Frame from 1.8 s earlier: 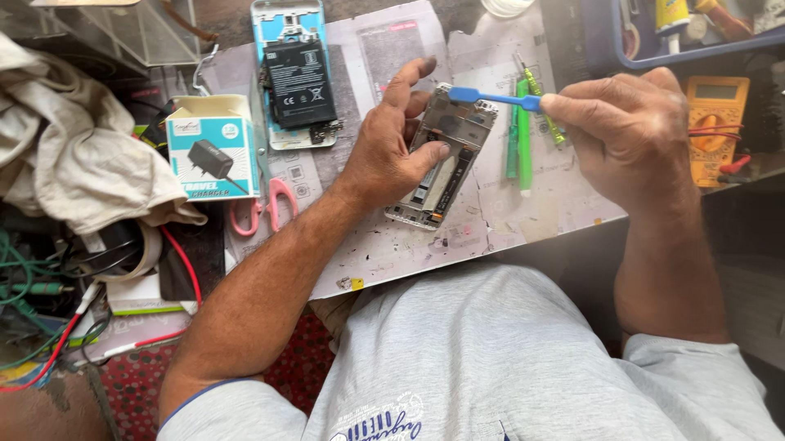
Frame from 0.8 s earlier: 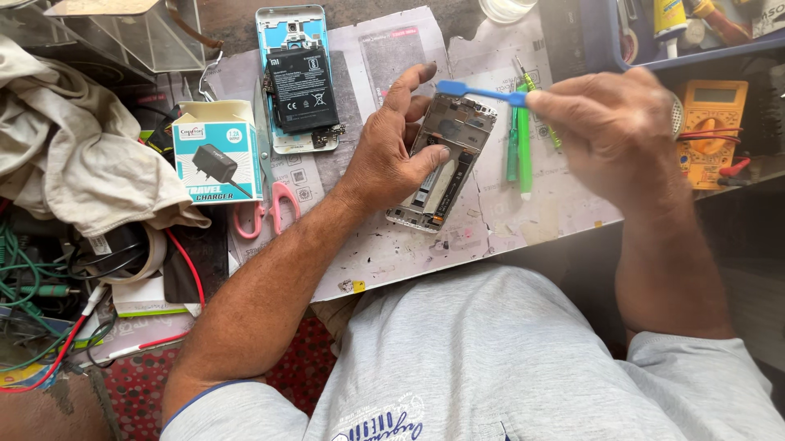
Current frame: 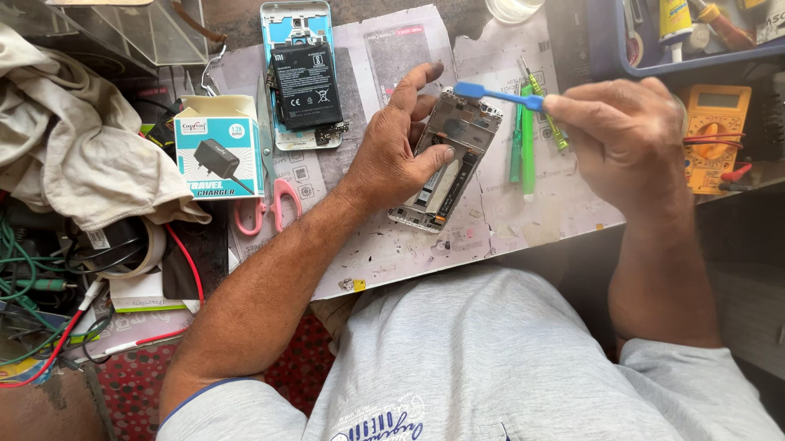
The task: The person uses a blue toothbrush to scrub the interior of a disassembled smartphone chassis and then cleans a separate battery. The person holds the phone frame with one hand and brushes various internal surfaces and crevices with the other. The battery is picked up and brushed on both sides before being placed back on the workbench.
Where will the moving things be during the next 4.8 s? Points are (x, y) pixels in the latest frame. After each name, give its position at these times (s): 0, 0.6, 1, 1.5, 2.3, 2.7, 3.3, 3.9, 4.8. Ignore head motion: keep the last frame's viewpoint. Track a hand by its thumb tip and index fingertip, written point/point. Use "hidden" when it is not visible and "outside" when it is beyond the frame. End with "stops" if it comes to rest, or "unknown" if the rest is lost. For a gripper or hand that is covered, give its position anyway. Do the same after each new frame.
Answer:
blue toothbrush: (522, 100) (512, 99) (556, 93) (535, 106) (530, 111) (537, 96) (533, 106) (538, 103) (530, 120)
right hand: (549, 111)/(548, 107) (541, 115)/(539, 109) (588, 112)/(586, 106) (561, 116)/(560, 115) (559, 118)/(557, 117) (574, 108)/(567, 110) (568, 108)/(559, 114) (571, 112)/(566, 113) (573, 130)/(567, 129)

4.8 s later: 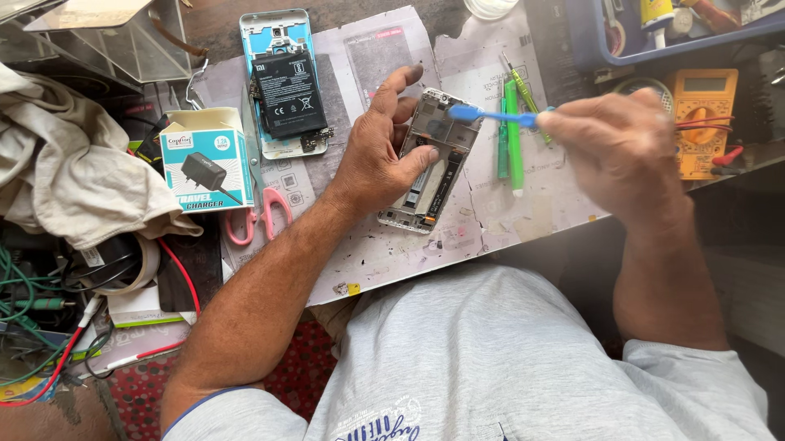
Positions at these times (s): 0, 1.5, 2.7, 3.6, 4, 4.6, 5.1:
blue toothbrush: (515, 119) (538, 118) (529, 122) (531, 115) (536, 117) (545, 115) (531, 119)
right hand: (559, 127)/(552, 127) (568, 124)/(564, 128) (565, 137)/(558, 130) (572, 125)/(567, 123) (563, 127)/(563, 124) (573, 124)/(574, 122) (565, 134)/(563, 129)

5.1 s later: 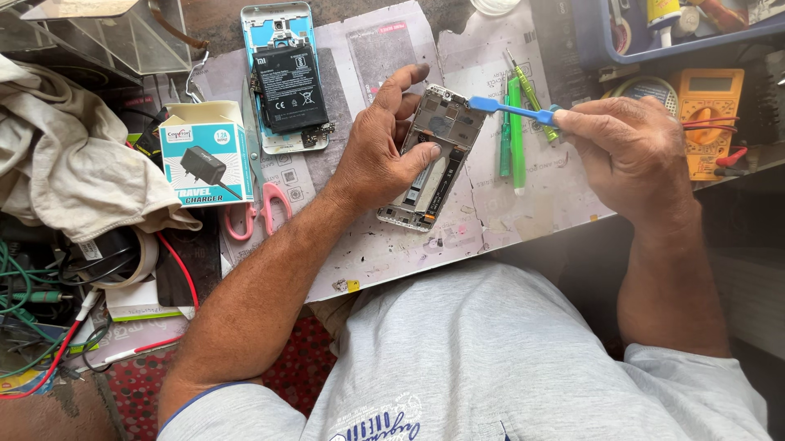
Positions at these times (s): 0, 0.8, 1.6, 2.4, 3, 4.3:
blue toothbrush: (532, 114) (534, 114) (533, 114) (536, 115) (537, 115) (551, 108)
right hand: (567, 128)/(565, 124) (563, 123)/(562, 118) (561, 124)/(561, 120) (566, 129)/(565, 122) (564, 125)/(563, 117) (580, 121)/(582, 115)

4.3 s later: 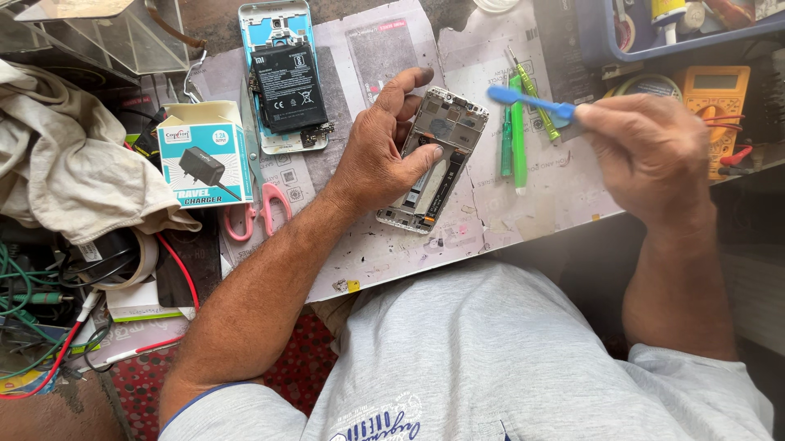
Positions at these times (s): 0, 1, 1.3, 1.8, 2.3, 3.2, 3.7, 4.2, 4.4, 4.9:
blue toothbrush: (552, 107) (532, 123) (520, 131) (530, 133) (521, 145) (523, 148) (514, 157) (511, 158) (530, 152) (521, 163)
left hand: (434, 152)/(425, 75) (435, 154)/(426, 77) (434, 153)/(425, 74) (432, 153)/(425, 76) (441, 144)/(431, 66) (450, 157)/(430, 74) (452, 160)/(430, 79) stops
right hand: (581, 119)/(583, 113) (561, 137)/(565, 127) (554, 141)/(553, 138) (565, 149)/(566, 144) (554, 157)/(554, 147) (556, 169)/(546, 152) (553, 176)/(546, 155) (548, 176)/(542, 160) (550, 171)/(546, 159) (548, 181)/(544, 162)

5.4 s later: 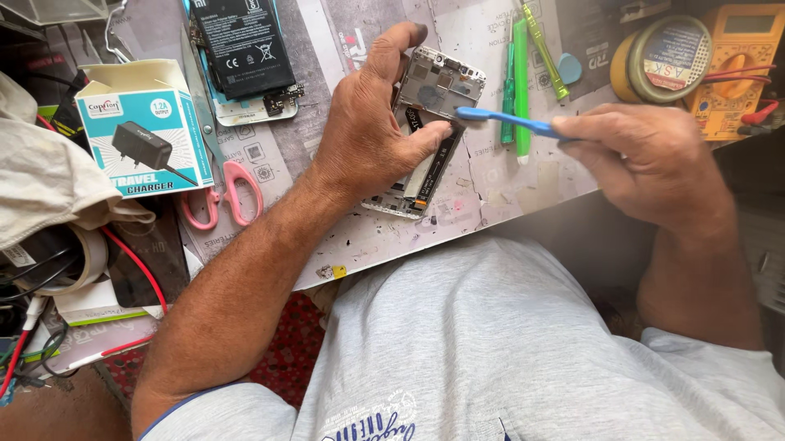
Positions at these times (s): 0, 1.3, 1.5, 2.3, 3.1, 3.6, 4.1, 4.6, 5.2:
blue toothbrush: (529, 124) (533, 120) (535, 111) (527, 129) (524, 133) (529, 136) (533, 128) (501, 106) (495, 77)
disassembled smartphone chassis: (424, 134) (421, 151) (421, 144) (427, 140) (432, 138) (436, 139) (432, 136) stops
left hand: (450, 126)/(419, 30) (447, 136)/(420, 37) (444, 129)/(416, 27) (454, 127)/(426, 36) (455, 130)/(429, 34) (459, 133)/(434, 34) (455, 130)/(429, 35) (405, 120)/(415, 30) (412, 108)/(402, 15)
right hand: (560, 147)/(555, 124) (572, 147)/(560, 123) (567, 148)/(556, 116) (557, 159)/(549, 132) (555, 163)/(547, 137) (556, 166)/(548, 140) (557, 159)/(549, 135) (532, 136)/(527, 115) (547, 95)/(539, 86)

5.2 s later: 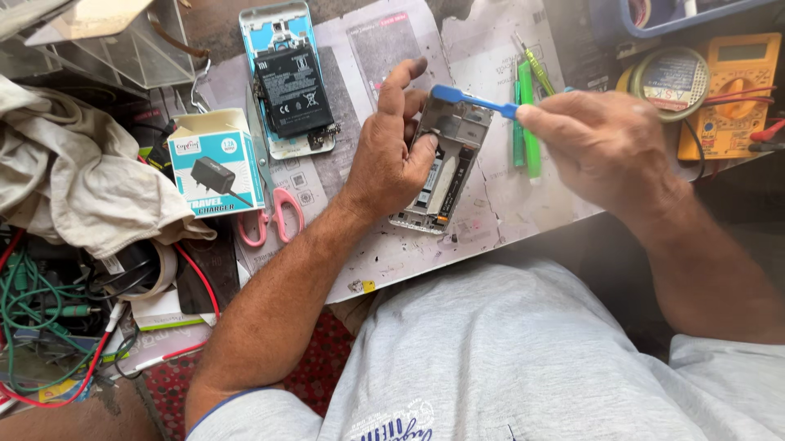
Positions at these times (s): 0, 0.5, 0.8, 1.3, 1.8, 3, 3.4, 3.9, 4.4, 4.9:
blue toothbrush: (497, 108) (501, 97) (483, 96) (481, 119) (497, 126) (563, 127) (537, 147) (529, 153) (519, 166) (504, 165)
left hand: (427, 137)/(417, 61) (429, 138)/(413, 53) (431, 140)/(402, 49) (441, 140)/(392, 41) (438, 138)/(400, 43) (437, 138)/(412, 58) (440, 130)/(420, 61) (465, 151)/(427, 60) (436, 130)/(430, 105) (436, 129)/(443, 113)
right hand: (544, 122)/(535, 114) (533, 111)/(519, 109) (527, 105)/(506, 102) (527, 107)/(515, 113) (549, 119)/(538, 121) (596, 144)/(585, 140) (573, 169)/(570, 155) (564, 180)/(557, 164) (550, 189)/(539, 183) (528, 190)/(526, 183)

